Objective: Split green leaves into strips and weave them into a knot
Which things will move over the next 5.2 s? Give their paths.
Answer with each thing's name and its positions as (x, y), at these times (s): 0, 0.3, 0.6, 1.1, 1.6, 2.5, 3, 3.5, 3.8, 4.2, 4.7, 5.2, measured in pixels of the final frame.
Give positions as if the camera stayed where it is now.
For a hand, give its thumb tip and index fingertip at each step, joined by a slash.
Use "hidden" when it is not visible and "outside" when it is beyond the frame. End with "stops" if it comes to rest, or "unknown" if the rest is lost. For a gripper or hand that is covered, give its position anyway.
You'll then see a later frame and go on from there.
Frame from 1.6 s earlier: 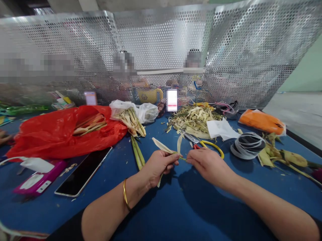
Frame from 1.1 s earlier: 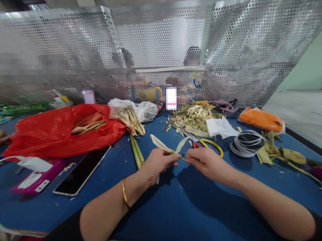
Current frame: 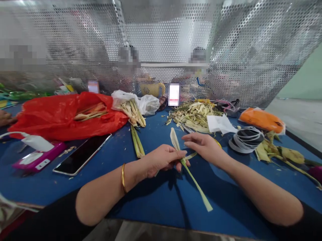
knotted pale green leaf strips: (183, 160) (187, 167) (192, 167) (178, 144) (179, 146) (177, 142) (175, 139) (177, 143) (176, 140) (179, 149) (179, 150) (180, 151)
left hand: (189, 152)/(189, 166) (196, 159)/(195, 170) (201, 163)/(201, 171) (182, 135)/(185, 147) (183, 141)/(184, 150) (183, 146)/(182, 146) (177, 134)/(181, 141) (180, 140)/(179, 141) (178, 136)/(180, 143) (186, 147)/(185, 150) (184, 144)/(185, 154) (187, 149)/(187, 157)
right hand: (184, 145)/(184, 145) (180, 149)/(184, 154) (186, 140)/(190, 145) (188, 134)/(187, 139) (194, 130)/(194, 136) (178, 166)/(177, 167) (184, 144)/(184, 140) (181, 149)/(186, 158) (180, 147)/(184, 159) (185, 138)/(186, 145) (187, 140)/(191, 151) (186, 138)/(187, 144)

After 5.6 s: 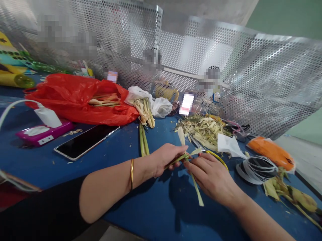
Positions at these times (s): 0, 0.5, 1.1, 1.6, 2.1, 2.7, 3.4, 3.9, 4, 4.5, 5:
knotted pale green leaf strips: (186, 157) (190, 160) (188, 161) (186, 158) (187, 164) (191, 171) (188, 162) (188, 157) (188, 157) (197, 144) (193, 148)
left hand: (191, 147)/(188, 158) (193, 159)/(192, 159) (193, 161)/(192, 159) (192, 148)/(192, 157) (196, 163)/(190, 168) (199, 172)/(194, 181) (196, 159)/(192, 165) (192, 161)/(192, 161) (191, 162)/(193, 161) (185, 136)/(183, 144) (190, 144)/(185, 154)
right hand: (193, 170)/(184, 166) (194, 177)/(193, 185) (194, 181)/(189, 189) (191, 177)/(181, 170) (194, 159)/(197, 170) (193, 158)/(199, 168) (196, 156)/(199, 165) (185, 173)/(180, 171) (186, 173)/(183, 176) (202, 161)/(196, 158) (196, 167)/(192, 163)

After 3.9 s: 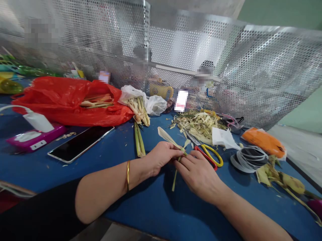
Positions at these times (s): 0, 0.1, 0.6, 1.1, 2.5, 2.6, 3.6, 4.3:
knotted pale green leaf strips: (182, 151) (182, 151) (190, 139) (186, 142) (187, 167) (185, 167) (176, 150) (184, 152)
left hand: (186, 155)/(186, 155) (186, 156)/(187, 155) (178, 132)/(178, 139) (183, 139)/(180, 149) (197, 170)/(190, 176) (197, 168)/(188, 176) (179, 143)/(183, 147) (184, 147)/(189, 151)
right hand: (180, 167)/(175, 166) (181, 167)/(178, 170) (195, 155)/(189, 151) (190, 161)/(186, 157) (196, 144)/(193, 150) (200, 143)/(198, 149) (182, 169)/(179, 170) (191, 150)/(191, 154)

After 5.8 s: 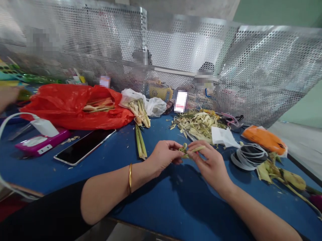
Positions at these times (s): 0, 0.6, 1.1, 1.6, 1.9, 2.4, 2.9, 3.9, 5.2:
knotted pale green leaf strips: (185, 151) (187, 154) (182, 147) (179, 146) (178, 144) (183, 150) (185, 152) (193, 175) (182, 152)
left hand: (185, 154)/(184, 151) (192, 159)/(190, 154) (186, 147)/(182, 148) (185, 148)/(181, 147) (183, 145)/(180, 145) (186, 150)/(187, 150) (186, 154)/(188, 154) (191, 177)/(191, 182) (189, 151)/(185, 158)
right hand: (190, 152)/(187, 155) (189, 148)/(191, 157) (188, 154)/(189, 154) (186, 159)/(182, 157) (188, 157)/(181, 151) (193, 148)/(192, 158) (188, 155)/(192, 167) (190, 151)/(193, 156) (191, 151)/(188, 152)

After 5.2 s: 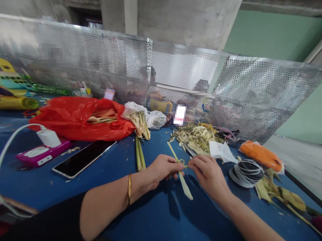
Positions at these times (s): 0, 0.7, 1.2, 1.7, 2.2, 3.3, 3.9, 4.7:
knotted pale green leaf strips: (181, 166) (179, 163) (183, 165) (183, 168) (183, 167) (181, 172) (184, 175) (184, 169)
left hand: (188, 165)/(184, 173) (186, 160)/(183, 167) (189, 168)/(184, 173) (186, 167)/(184, 171) (187, 162)/(186, 168) (190, 166)/(188, 175) (192, 173)/(188, 178) (192, 173)/(189, 172)
right hand: (190, 165)/(187, 167) (182, 182)/(178, 177) (182, 179)/(179, 181) (179, 193)/(175, 195) (199, 157)/(198, 163) (195, 156)/(195, 163) (194, 156)/(192, 162) (183, 187)/(180, 193)

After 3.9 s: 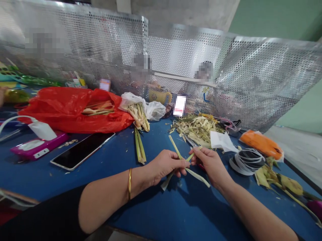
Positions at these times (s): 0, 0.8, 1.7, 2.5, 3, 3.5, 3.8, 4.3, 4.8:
knotted pale green leaf strips: (185, 165) (184, 159) (179, 154) (181, 156) (183, 159) (186, 167) (187, 164) (186, 158) (185, 157)
left hand: (193, 163)/(188, 168) (192, 163)/(189, 162) (185, 155)/(183, 157) (189, 157)/(184, 163) (189, 154)/(186, 161) (195, 166)/(184, 172) (195, 160)/(186, 171) (190, 157)/(186, 165) (189, 155)/(190, 160)
right hand: (194, 146)/(192, 152) (183, 177)/(180, 182) (189, 158)/(195, 169) (184, 168)/(186, 176) (197, 144)/(193, 153) (193, 150)/(193, 155) (195, 148)/(193, 153) (193, 149)/(191, 152) (185, 161)/(185, 167)

